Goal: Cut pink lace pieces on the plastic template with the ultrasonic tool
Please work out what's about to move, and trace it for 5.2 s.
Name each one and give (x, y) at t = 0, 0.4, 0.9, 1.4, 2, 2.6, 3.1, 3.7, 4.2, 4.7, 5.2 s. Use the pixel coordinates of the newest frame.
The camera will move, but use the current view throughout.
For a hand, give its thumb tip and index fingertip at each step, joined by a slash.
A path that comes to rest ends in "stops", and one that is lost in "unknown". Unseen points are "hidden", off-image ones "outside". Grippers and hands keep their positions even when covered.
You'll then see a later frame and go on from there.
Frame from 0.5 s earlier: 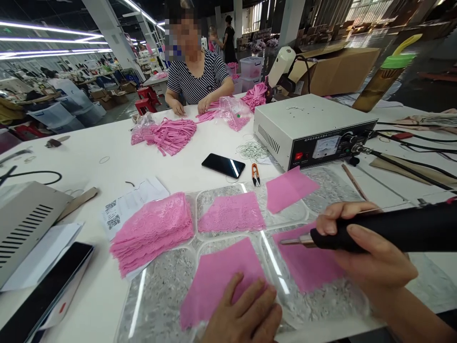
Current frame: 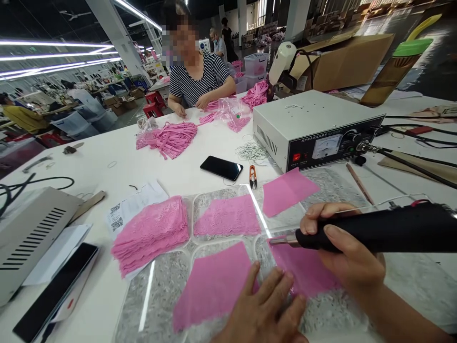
black ultrasonic cutting tool: (371, 232) (361, 231) (365, 240) (364, 240) (388, 256) (420, 243) (410, 235) outside (456, 231) outside outside
left hand: outside/(302, 298) outside/(303, 297) outside/(303, 307) outside/(303, 306) outside/(302, 317) (293, 310)/(288, 275) (288, 296)/(285, 262) (287, 294)/(284, 263) (288, 294)/(285, 263) (285, 297)/(283, 264) (275, 282)/(279, 269)
right hand: (325, 225)/(328, 220) (319, 223)/(324, 221) (339, 234)/(338, 230) (334, 237)/(335, 233) (356, 252)/(352, 247) (385, 229)/(388, 224) (362, 224)/(368, 222) (400, 218)/(403, 215) (392, 217)/(395, 215) (422, 217)/(428, 212) (431, 223)/(438, 217)

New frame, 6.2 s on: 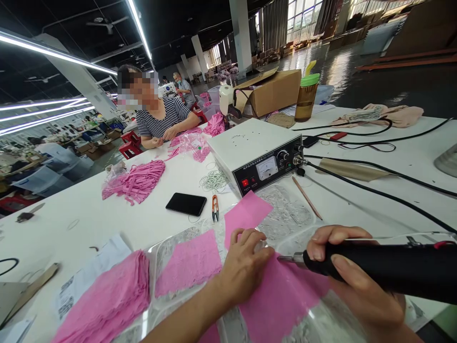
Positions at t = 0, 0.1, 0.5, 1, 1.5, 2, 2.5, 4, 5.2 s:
black ultrasonic cutting tool: (378, 267) (377, 266) (364, 260) (363, 258) (396, 263) (396, 262) (432, 275) (446, 277) (315, 307)
pink lace piece: (280, 295) (281, 297) (283, 294) (283, 294) (283, 294) (283, 294) (283, 294) (285, 298) outside
left hand: (264, 251)/(273, 253) (261, 260)/(274, 257) (258, 272)/(267, 264) (257, 272)/(267, 265) (268, 279)/(272, 263) (268, 280)/(271, 262) (267, 281)/(270, 263) (266, 276)/(275, 272) outside
right hand: (336, 250)/(337, 246) (336, 251)/(336, 244) (326, 247)/(328, 239) (323, 246)/(328, 241) (361, 248)/(366, 242) (353, 249)/(355, 244) (408, 256)/(405, 251) (434, 261)/(451, 257) outside

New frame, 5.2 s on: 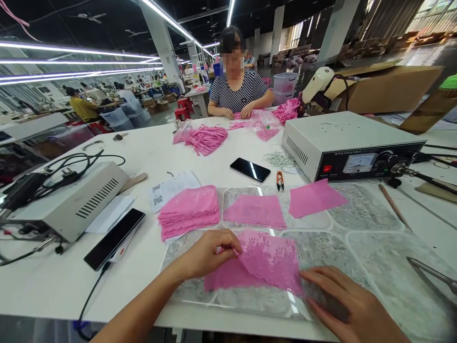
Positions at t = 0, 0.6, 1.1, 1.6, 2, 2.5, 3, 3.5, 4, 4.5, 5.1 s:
pink lace piece: (232, 274) (243, 262) (238, 259) (181, 184) hidden hidden hidden hidden hidden hidden hidden
pink lace piece: (266, 259) (249, 261) (244, 255) (185, 182) (187, 202) stops
pink lace piece: (255, 211) (255, 211) (255, 211) (255, 211) (248, 212) (254, 211) (258, 210) (259, 208) (259, 209) (260, 211) (234, 266)
left hand: (238, 251)/(242, 259) (212, 279)/(219, 286) (207, 269)/(208, 275) (160, 196)/(161, 202) (198, 216)/(200, 220) (226, 215)/(227, 220) (252, 220)/(249, 220) (250, 217)/(247, 221) (250, 215)/(247, 216) (239, 212)/(244, 213) (198, 270)/(210, 263)
right hand: (313, 294)/(303, 280) (290, 278)/(281, 277) unknown

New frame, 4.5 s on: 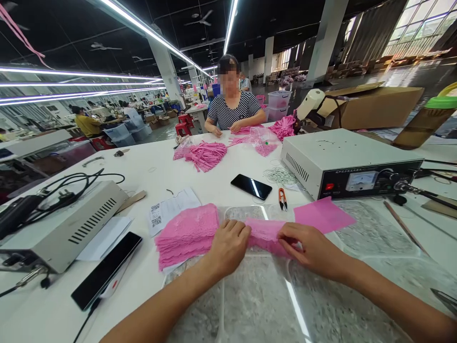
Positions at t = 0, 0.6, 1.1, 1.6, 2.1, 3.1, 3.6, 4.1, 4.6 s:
pink lace piece: (266, 235) (242, 305) (243, 292) stops
pink lace piece: hidden (259, 235) (246, 241) (321, 267) (338, 280) (339, 274) (338, 275) (337, 276) (334, 285)
left hand: (243, 236)/(248, 237) (200, 310)/(214, 300) (238, 277)/(244, 261) (300, 283)/(303, 263) (327, 295)/(323, 301) (378, 307)/(392, 305) (383, 305)/(392, 306) (393, 309)/(407, 313) (416, 310)/(405, 308)
right hand: (281, 241)/(283, 250) (251, 263)/(250, 268) (244, 229)/(250, 236) (359, 257)/(362, 269) (423, 304)/(422, 316) (424, 302)/(420, 315) (422, 304)/(419, 316) (422, 299)/(425, 318) (431, 303)/(436, 326)

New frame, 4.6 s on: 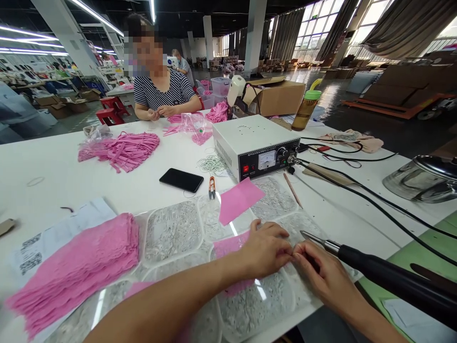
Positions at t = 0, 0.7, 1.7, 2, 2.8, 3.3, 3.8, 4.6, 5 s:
left hand: (293, 258)/(288, 259) (275, 246)/(279, 239) (242, 288)/(251, 286) (242, 288)/(247, 287) (241, 290)/(249, 290) (216, 296)/(219, 297) (207, 302)/(222, 303) (232, 297)/(228, 298) (230, 293)/(227, 297)

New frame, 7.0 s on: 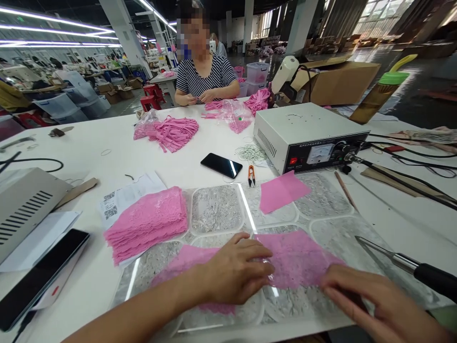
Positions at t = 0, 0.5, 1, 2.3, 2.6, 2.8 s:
left hand: (269, 283)/(274, 277) (264, 290)/(265, 288) (276, 286)/(280, 276) (276, 290)/(281, 275) (275, 290)/(281, 277) (270, 283)/(277, 271)
right hand: (328, 292)/(330, 297) (331, 286)/(313, 266) (319, 274)/(307, 271) (294, 272)/(294, 283) (298, 267)/(301, 280) unknown

